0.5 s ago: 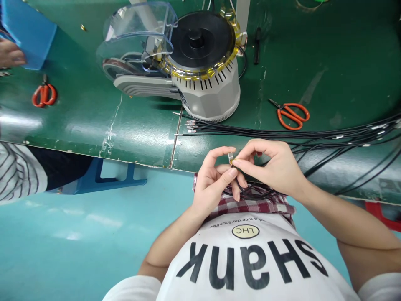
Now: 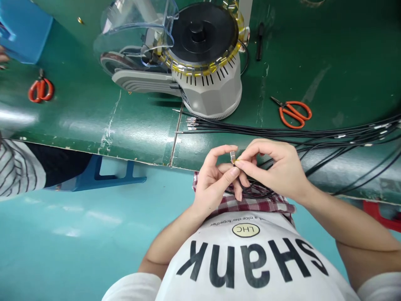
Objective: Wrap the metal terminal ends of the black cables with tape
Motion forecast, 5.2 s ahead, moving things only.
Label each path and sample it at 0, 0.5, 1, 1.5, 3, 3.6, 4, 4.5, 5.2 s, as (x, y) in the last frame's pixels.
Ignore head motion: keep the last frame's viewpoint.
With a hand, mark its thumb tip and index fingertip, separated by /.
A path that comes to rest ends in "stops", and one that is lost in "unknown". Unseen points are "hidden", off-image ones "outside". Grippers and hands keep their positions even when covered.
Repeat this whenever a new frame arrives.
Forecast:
black cable with metal terminal: (236, 166) (236, 167) (236, 168) (236, 167) (231, 166) (232, 166) (232, 167) (233, 166) (227, 162)
piece of yellow tape: (235, 162) (234, 164) (234, 164) (234, 163) (230, 160) (230, 160) (231, 161) (231, 160) (226, 156)
left hand: (237, 169)/(234, 151) (237, 170)/(235, 152) (237, 170)/(235, 152) (238, 169)/(235, 152) (234, 168)/(233, 174) (234, 167)/(235, 172) (237, 168)/(231, 169) (235, 167)/(233, 170) (228, 163)/(228, 167)
right hand: (240, 163)/(244, 167) (237, 163)/(242, 168) (237, 162)/(241, 167) (237, 161)/(241, 166) (232, 161)/(231, 162) (231, 161)/(231, 164) (234, 162)/(231, 163) (232, 163)/(231, 160) (233, 160)/(238, 164)

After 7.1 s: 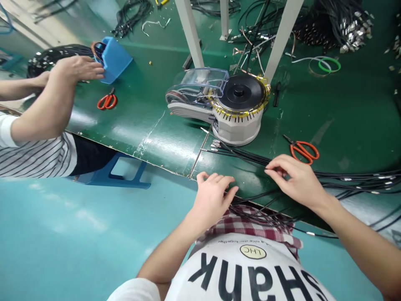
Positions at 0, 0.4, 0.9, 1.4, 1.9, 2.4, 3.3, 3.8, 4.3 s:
black cable with metal terminal: (266, 170) (239, 178) (269, 198) (267, 194) (260, 195) (254, 192) (257, 185) stops
piece of yellow tape: hidden hidden hidden hidden hidden (258, 74) (261, 182) (259, 182) (255, 183)
left hand: (236, 187)/(237, 182) (247, 181)/(252, 188) (269, 192)/(272, 195) (273, 197)/(271, 198) (265, 195)/(259, 199) (259, 193)/(253, 195) (262, 187)/(255, 172) (265, 189)/(256, 174) (262, 190)/(253, 175)
right hand: (269, 171)/(268, 172) (268, 196)/(265, 194) (265, 184)/(269, 189) (263, 183)/(267, 187) (272, 62)/(268, 79) (257, 72)/(259, 77) (262, 182)/(261, 183) (260, 184)/(262, 184) (257, 184)/(260, 185)

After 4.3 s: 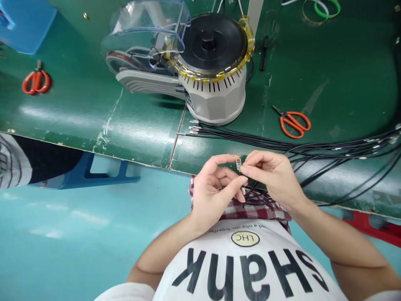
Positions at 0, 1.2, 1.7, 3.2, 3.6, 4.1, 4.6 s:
black cable with metal terminal: (241, 174) (242, 177) (242, 178) (243, 174) (241, 170) (239, 164) (239, 167)
piece of yellow tape: (241, 170) (242, 172) (242, 174) (243, 168) (241, 163) stops
left hand: (248, 178)/(237, 160) (249, 181)/(238, 162) (250, 182)/(238, 164) (247, 173)/(240, 174) (248, 172)/(239, 176) (243, 164)/(241, 171) (245, 169)/(238, 172)
right hand: (242, 171)/(247, 171) (243, 172)/(248, 174) (243, 173)/(248, 175) (251, 167)/(249, 171) (245, 163)/(242, 165) (242, 156)/(241, 162) (242, 159)/(241, 162)

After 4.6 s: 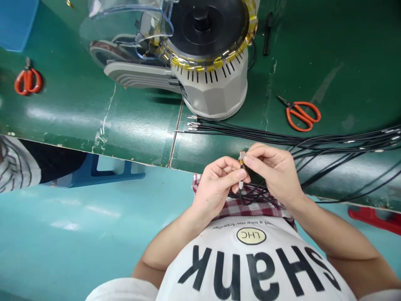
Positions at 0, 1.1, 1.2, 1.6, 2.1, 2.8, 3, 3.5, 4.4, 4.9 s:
black cable with metal terminal: (242, 168) (239, 183) (232, 192) (208, 187) hidden hidden hidden hidden hidden hidden
black cable with metal terminal: hidden hidden hidden (246, 130) (231, 153) (252, 171) (242, 173) (246, 180) stops
left hand: (249, 170)/(241, 173) (238, 174)/(244, 178) (234, 178)/(232, 182) (212, 176)/(205, 164) (231, 158)/(250, 167) (260, 178)/(266, 189) (250, 173)/(254, 179) (253, 178)/(254, 183) stops
right hand: (244, 159)/(244, 163) (238, 160)/(234, 160) (241, 144)/(238, 135) (250, 132)/(246, 129) (261, 154)/(252, 156) (254, 153)/(249, 152) (239, 169)/(241, 173) outside outside outside

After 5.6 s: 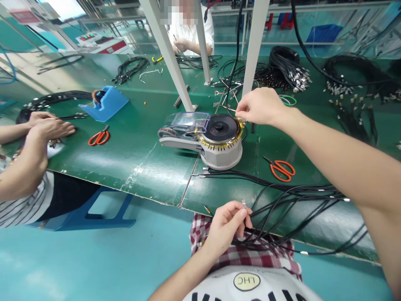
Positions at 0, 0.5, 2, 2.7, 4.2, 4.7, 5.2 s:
black cable with metal terminal: (245, 212) (235, 201) (239, 206) stops
piece of yellow tape: (237, 117) (237, 199) stops
left hand: (248, 209)/(250, 215) (238, 203)/(233, 192) (243, 207)/(239, 194) (243, 208)/(239, 194) (245, 209)/(236, 201) (241, 205)/(238, 209) (241, 204)/(241, 208)
right hand: (239, 114)/(241, 114) (239, 200)/(239, 203) (240, 200)/(243, 206) (241, 201)/(243, 206) (242, 202)/(241, 204) (241, 201)/(238, 201) (239, 201)/(238, 200)

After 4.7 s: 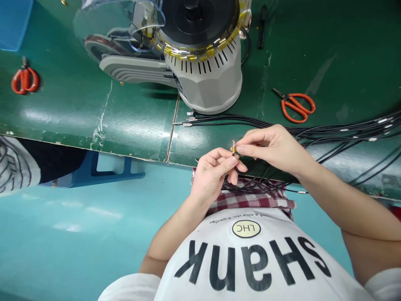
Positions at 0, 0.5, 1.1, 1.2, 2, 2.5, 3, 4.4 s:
black cable with metal terminal: (234, 156) (235, 155) (235, 158) (235, 159) (226, 155) (229, 156) (219, 158) hidden
black cable with metal terminal: hidden hidden hidden hidden hidden hidden (231, 124) (241, 160)
piece of yellow tape: (234, 150) (234, 150) (233, 152) (233, 153) (223, 149) (220, 150) (211, 152) hidden
left hand: (238, 156)/(233, 162) (237, 156)/(237, 161) (239, 158)/(233, 161) (239, 159)/(234, 162) (232, 156)/(223, 159) (224, 155)/(231, 147) (217, 156)/(221, 151) (245, 163)/(252, 169)
right hand: (237, 152)/(234, 151) (235, 152)/(233, 151) (236, 154)/(234, 154) (236, 154)/(234, 153) (236, 151)/(236, 152) (234, 165)/(235, 176) (235, 125)/(234, 123) (239, 143)/(236, 144)

